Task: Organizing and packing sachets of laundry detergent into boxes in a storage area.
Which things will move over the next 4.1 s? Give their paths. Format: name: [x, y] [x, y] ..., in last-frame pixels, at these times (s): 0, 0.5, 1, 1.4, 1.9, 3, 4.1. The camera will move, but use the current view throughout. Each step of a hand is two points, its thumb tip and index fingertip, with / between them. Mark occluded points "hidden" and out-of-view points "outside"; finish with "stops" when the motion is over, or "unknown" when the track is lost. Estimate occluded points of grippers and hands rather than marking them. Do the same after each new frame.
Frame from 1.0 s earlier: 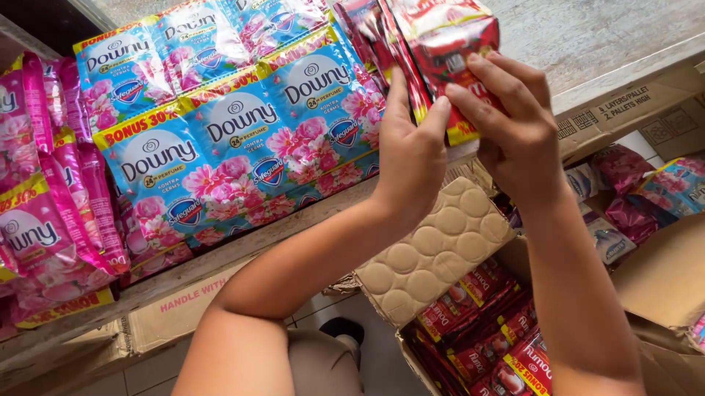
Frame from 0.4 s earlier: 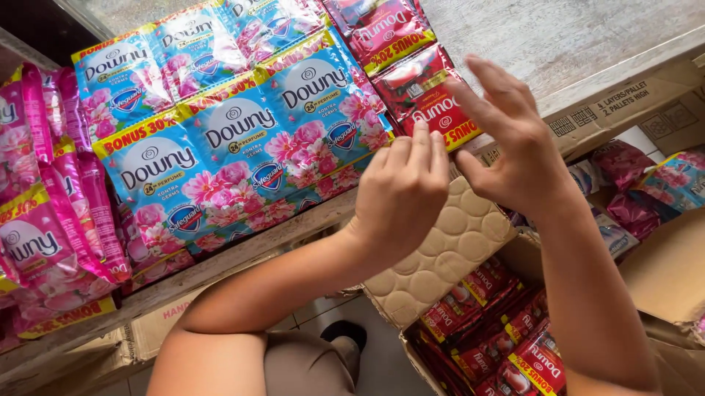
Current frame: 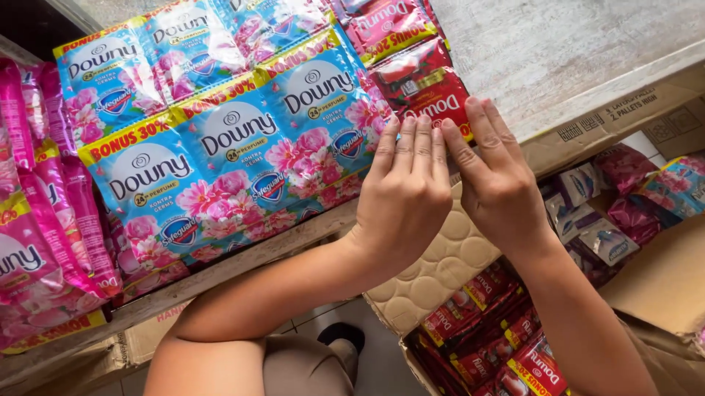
bunch of red Downy sachets: [405, 59] [408, 58] [306, 35] stops
bunch of red Downy sachets: hidden hidden hidden [509, 381] [499, 395] outside outside
left hand: [433, 166]/[432, 123] [461, 165]/[479, 103] [552, 335]/[569, 296] [468, 374]/[462, 373] outside/[450, 383] outside/[561, 388] outside
right hand: [466, 158]/[446, 123] [484, 159]/[519, 107] [566, 298]/[596, 256] outside/[506, 376] outside outside outside

